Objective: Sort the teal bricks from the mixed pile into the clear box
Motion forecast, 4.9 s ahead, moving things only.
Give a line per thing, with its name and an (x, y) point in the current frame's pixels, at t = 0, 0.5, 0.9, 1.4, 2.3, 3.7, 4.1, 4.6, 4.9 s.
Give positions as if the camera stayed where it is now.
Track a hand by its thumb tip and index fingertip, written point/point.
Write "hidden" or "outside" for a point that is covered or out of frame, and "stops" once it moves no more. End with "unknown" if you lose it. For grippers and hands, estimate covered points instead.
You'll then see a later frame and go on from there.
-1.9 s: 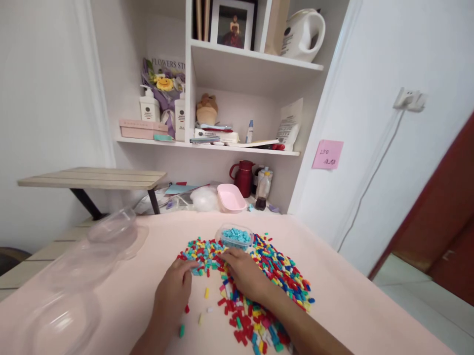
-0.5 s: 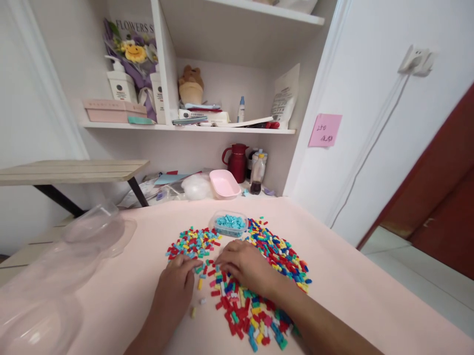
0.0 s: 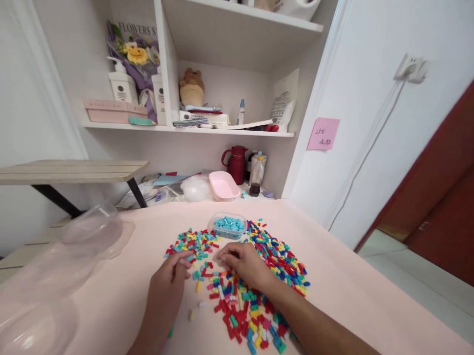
clear box of teal bricks: (228, 226) (228, 226) (228, 226) (228, 226) (225, 227) (227, 227) (226, 228) (224, 228) (219, 231)
left hand: (184, 261)/(190, 255) (179, 259)/(184, 254) (177, 261)/(183, 253) (170, 259)/(177, 253) (162, 261)/(169, 253) (171, 256)/(176, 253) (172, 255)/(175, 253) (169, 256)/(175, 250) (165, 256)/(171, 250)
right hand: (222, 257)/(217, 263) (223, 263)/(219, 267) (221, 273)/(215, 275) (249, 221)/(244, 219) (249, 224)/(242, 226) (239, 217)/(235, 216) (234, 215)/(235, 219) (233, 220)/(233, 221) (244, 213)/(241, 205)

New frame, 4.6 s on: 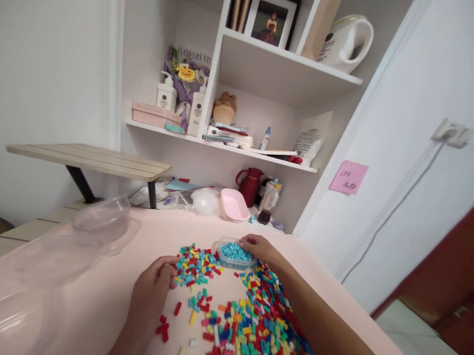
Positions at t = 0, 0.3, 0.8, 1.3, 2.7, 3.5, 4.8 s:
left hand: (171, 268)/(177, 262) (168, 266)/(173, 261) (168, 267)/(174, 262) (182, 264)/(189, 268) (174, 272)/(180, 271) stops
right hand: (241, 244)/(240, 245) (255, 239)/(252, 230) (239, 260)/(232, 257) (205, 303)/(197, 296) (209, 301)/(203, 304) (248, 263)/(240, 249) (214, 300)/(210, 307)

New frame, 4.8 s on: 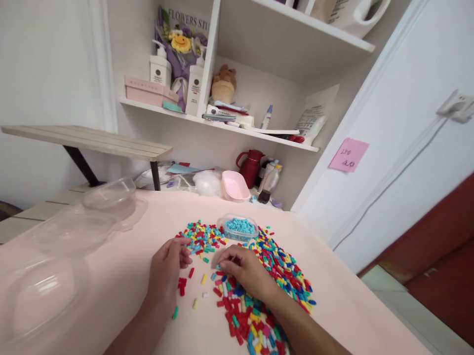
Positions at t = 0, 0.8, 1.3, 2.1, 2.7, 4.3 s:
left hand: (182, 244)/(189, 243) (183, 244)/(188, 244) (181, 246)/(188, 244) (177, 244)/(182, 241) (176, 284)/(176, 261) (257, 306)/(253, 272)
right hand: (222, 264)/(218, 269) (250, 232)/(244, 230) (219, 274)/(211, 278) (273, 220)/(267, 216) (308, 222)/(302, 216) (312, 233)/(307, 227)

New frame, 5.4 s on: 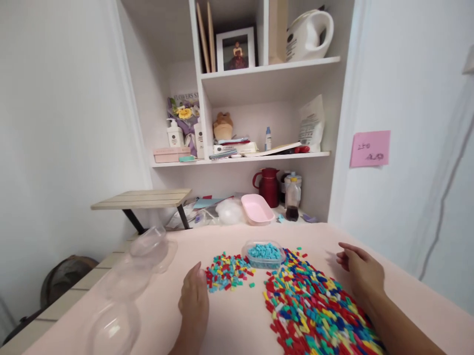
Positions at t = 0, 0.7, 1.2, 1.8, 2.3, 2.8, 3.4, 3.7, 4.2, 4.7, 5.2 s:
clear box of teal bricks: (264, 253) (264, 253) (264, 253) (264, 253) (264, 253) (258, 244) (252, 243) (252, 243) (253, 242) (248, 258) (252, 257)
small pile of mixed and teal bricks: (227, 271) (227, 271) (227, 271) (227, 271) (227, 271) (228, 268) (216, 293) (214, 312) (221, 317) stops
left hand: (198, 272)/(199, 265) (197, 260)/(200, 255) (204, 258)/(210, 256) (205, 259)/(209, 256) (208, 263)/(213, 256) (213, 267)/(219, 262) (199, 260)/(207, 258) (189, 257)/(199, 255) (194, 256)/(204, 257) (200, 256)/(207, 258) (202, 256)/(209, 260)
right hand: (344, 251)/(341, 245) (339, 248)/(339, 244) (287, 246)/(281, 246) (260, 294)/(257, 295) (263, 276)/(249, 270) (234, 255)/(236, 247) (212, 285)/(208, 279) (216, 296)/(207, 286) (260, 249)/(257, 247) (252, 274)/(243, 261) (249, 307)/(239, 301)

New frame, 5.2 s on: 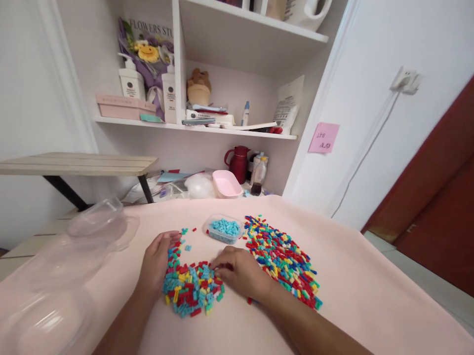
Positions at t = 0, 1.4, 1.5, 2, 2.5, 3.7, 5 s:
right hand: (219, 273)/(209, 269) (253, 230)/(239, 230) (256, 232)/(239, 229) (237, 238)/(226, 236) (239, 248)/(219, 241) (300, 204)/(291, 212) (288, 263)/(275, 248)

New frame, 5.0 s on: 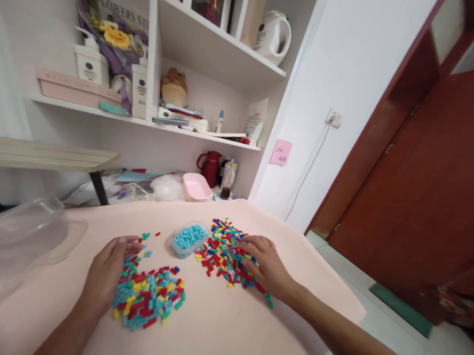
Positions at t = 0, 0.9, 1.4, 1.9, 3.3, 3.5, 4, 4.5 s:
right hand: (245, 261)/(235, 248) (171, 295)/(159, 304) (190, 275)/(177, 279) (195, 271)/(181, 275) (201, 240)/(198, 238) (203, 241)/(197, 235) (181, 278)/(169, 271) (185, 271)/(177, 275)

